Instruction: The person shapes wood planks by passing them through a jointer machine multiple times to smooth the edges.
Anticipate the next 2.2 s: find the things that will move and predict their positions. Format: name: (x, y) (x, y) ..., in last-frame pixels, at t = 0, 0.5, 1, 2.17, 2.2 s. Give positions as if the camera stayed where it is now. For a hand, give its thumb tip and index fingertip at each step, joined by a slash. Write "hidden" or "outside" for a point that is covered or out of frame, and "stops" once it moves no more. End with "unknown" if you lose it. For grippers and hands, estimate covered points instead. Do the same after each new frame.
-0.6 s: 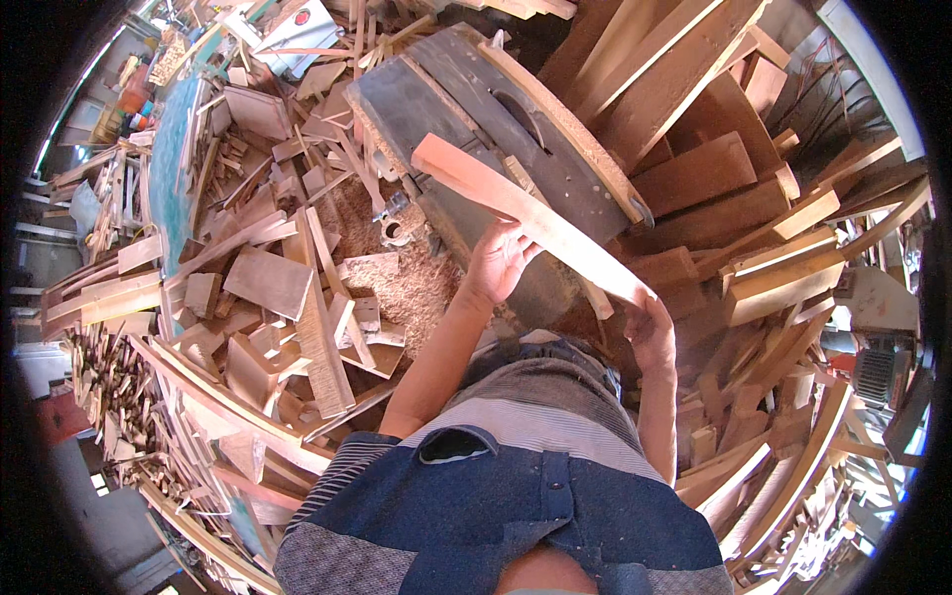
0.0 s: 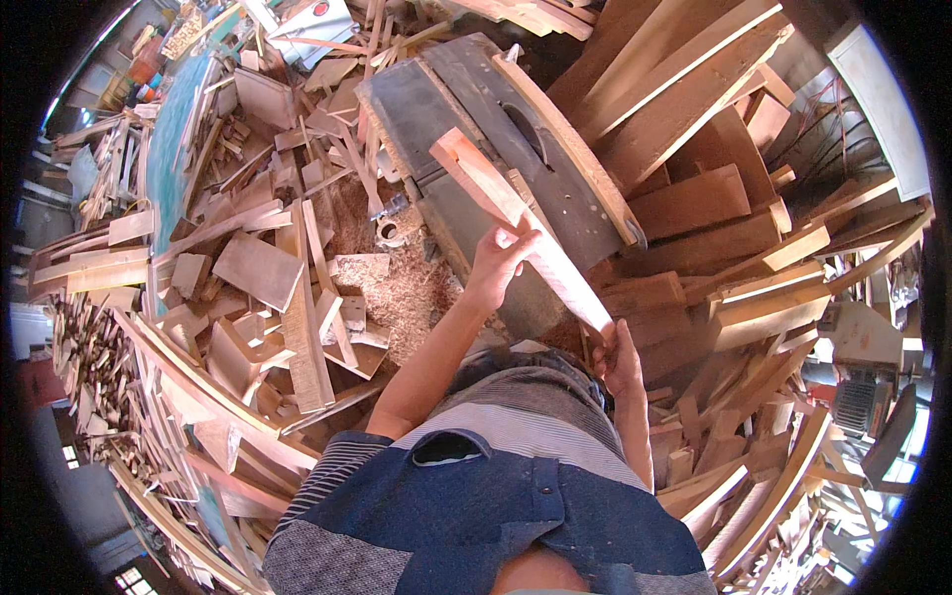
reddish wooden plank: (524, 228) (502, 246) (497, 253) (374, 222) (370, 221)
left hand: (534, 233)/(529, 233) (515, 229)/(512, 245) (490, 224)/(484, 231) (378, 245)/(423, 230) (378, 246)/(422, 232)
right hand: (625, 319)/(606, 333) (617, 318)/(587, 334) (618, 320)/(599, 345) (476, 290)/(475, 300) (472, 290)/(471, 299)

